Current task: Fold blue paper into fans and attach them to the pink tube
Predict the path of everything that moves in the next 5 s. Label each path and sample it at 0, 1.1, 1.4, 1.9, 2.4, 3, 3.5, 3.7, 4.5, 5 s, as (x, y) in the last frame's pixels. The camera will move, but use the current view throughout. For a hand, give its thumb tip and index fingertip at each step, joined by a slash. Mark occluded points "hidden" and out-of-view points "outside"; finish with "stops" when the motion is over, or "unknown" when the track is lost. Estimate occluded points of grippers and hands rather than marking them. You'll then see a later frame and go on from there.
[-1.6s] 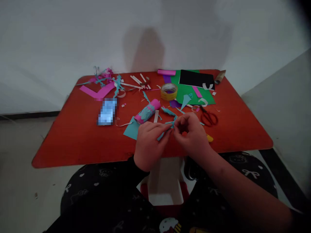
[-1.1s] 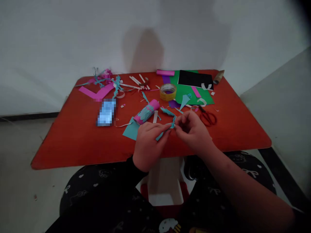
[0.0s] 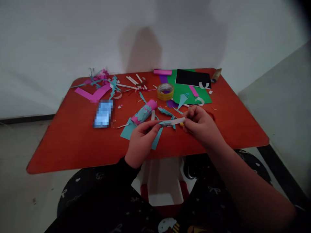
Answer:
pleated blue paper fan: (165, 124) (159, 118) (167, 123) (169, 124) (168, 129) (169, 129) (169, 130) (169, 131) (172, 131) (168, 137)
white tape backing strip: (178, 121) (188, 114) stops
left hand: (161, 125)/(161, 123) (154, 122)/(153, 119) (160, 125)/(159, 123) (168, 134)/(165, 122) (167, 133)/(165, 127) (166, 131)/(164, 127) (171, 137)/(167, 126) (169, 135)/(169, 128) (168, 138)/(171, 130) (159, 131)/(166, 137)
right hand: (183, 121)/(193, 116) (191, 110)/(191, 105) (170, 128)/(168, 117) (170, 127)/(170, 126) (171, 130)/(168, 129) (170, 131)/(167, 124) (171, 131)/(172, 130) (171, 133)/(170, 131) (171, 133)/(170, 132) (168, 139)/(164, 138)

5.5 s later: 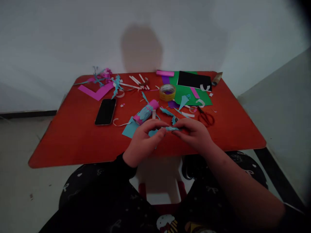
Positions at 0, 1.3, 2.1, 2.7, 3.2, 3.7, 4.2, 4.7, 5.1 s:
pleated blue paper fan: (171, 129) (171, 125) (172, 121) (175, 122) (174, 117) (171, 120) (170, 123) (172, 124) (173, 126)
left hand: (165, 128)/(169, 127) (167, 131)/(164, 125) (165, 130)/(165, 120) (164, 139)/(170, 126) (158, 125)/(167, 115) (168, 129)/(163, 120) (167, 127)/(163, 124) (168, 131)/(166, 122) (174, 138)/(170, 124)
right hand: (172, 132)/(172, 131) (175, 129)/(177, 126) (176, 125)/(178, 124) (180, 126)/(182, 125) (180, 121)/(183, 122) (176, 124)/(179, 124) (173, 127)/(176, 126) (176, 127)/(178, 126) (177, 128)/(179, 127)

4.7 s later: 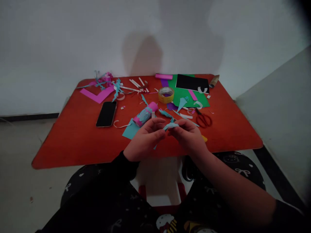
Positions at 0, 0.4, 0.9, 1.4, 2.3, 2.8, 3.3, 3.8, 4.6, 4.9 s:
pleated blue paper fan: (170, 126) (171, 127) (171, 130) (171, 131) (172, 131) (170, 129) (161, 127) (158, 125) (158, 128) (159, 129)
left hand: (166, 132)/(164, 123) (172, 138)/(168, 125) (167, 133)/(166, 129) (171, 137)/(167, 128) (173, 136)/(169, 129) (169, 138)/(167, 130) (160, 131)/(157, 122) (161, 128)/(159, 126) (162, 127)/(157, 126) (165, 129)/(160, 127)
right hand: (173, 128)/(176, 127) (174, 129)/(177, 128) (170, 134)/(171, 128) (171, 131)/(173, 130) (176, 132)/(173, 127) (176, 129)/(174, 125) (165, 132)/(165, 130) (158, 133)/(159, 130) (176, 116)/(174, 116) (172, 118)/(171, 119)

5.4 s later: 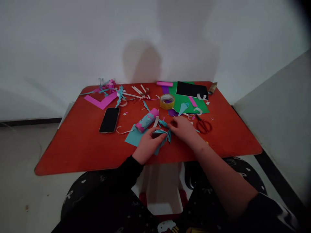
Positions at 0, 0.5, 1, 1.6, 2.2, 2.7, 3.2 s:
right hand: (168, 125)/(171, 126) (169, 123)/(170, 124) (169, 128)/(171, 124) (167, 131)/(168, 128) (169, 129)/(169, 127) (168, 132)/(169, 129) (172, 126)/(173, 124)

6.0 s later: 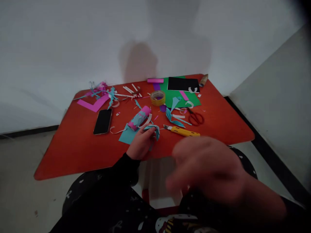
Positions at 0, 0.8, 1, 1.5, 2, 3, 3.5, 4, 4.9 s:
pleated blue paper fan: (155, 129) (152, 130) (152, 130) (152, 129) (152, 131) (153, 136) (152, 135) (153, 136) (152, 138)
pleated blue paper fan: (170, 118) (162, 118) (161, 119) (157, 124) (157, 125) (154, 128) (158, 125) (157, 126) (157, 128)
right hand: (179, 155)/(169, 156) (161, 118)/(163, 119) (161, 118)/(162, 121) (158, 124)/(160, 123) (157, 126)/(159, 125) (154, 129)/(155, 127) (157, 123)/(159, 123) (156, 125)/(158, 124) (156, 127)/(156, 124)

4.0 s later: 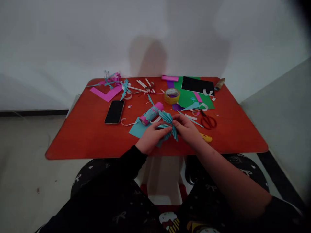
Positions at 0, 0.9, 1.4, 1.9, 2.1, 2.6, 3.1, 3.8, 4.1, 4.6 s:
pleated blue paper fan: (166, 133) (166, 134) (166, 134) (164, 133) (164, 133) (164, 133) (165, 135) (165, 140) stops
pleated blue paper fan: (172, 123) (171, 125) (170, 126) (168, 126) (168, 126) (168, 124) (170, 127) (170, 135) stops
left hand: (175, 128)/(172, 124) (173, 128)/(171, 127) (173, 127)/(170, 125) (171, 125)/(165, 122) (170, 126)/(163, 121) (170, 125)/(163, 120) (171, 127)/(167, 121) (174, 131)/(168, 126) stops
right hand: (171, 122)/(172, 121) (171, 124)/(170, 121) (170, 124)/(169, 122) (170, 125)/(165, 122) (170, 127)/(165, 122) (170, 125)/(167, 118) (173, 132)/(166, 119) (172, 139)/(165, 129) (174, 142)/(165, 127) (169, 140)/(163, 130)

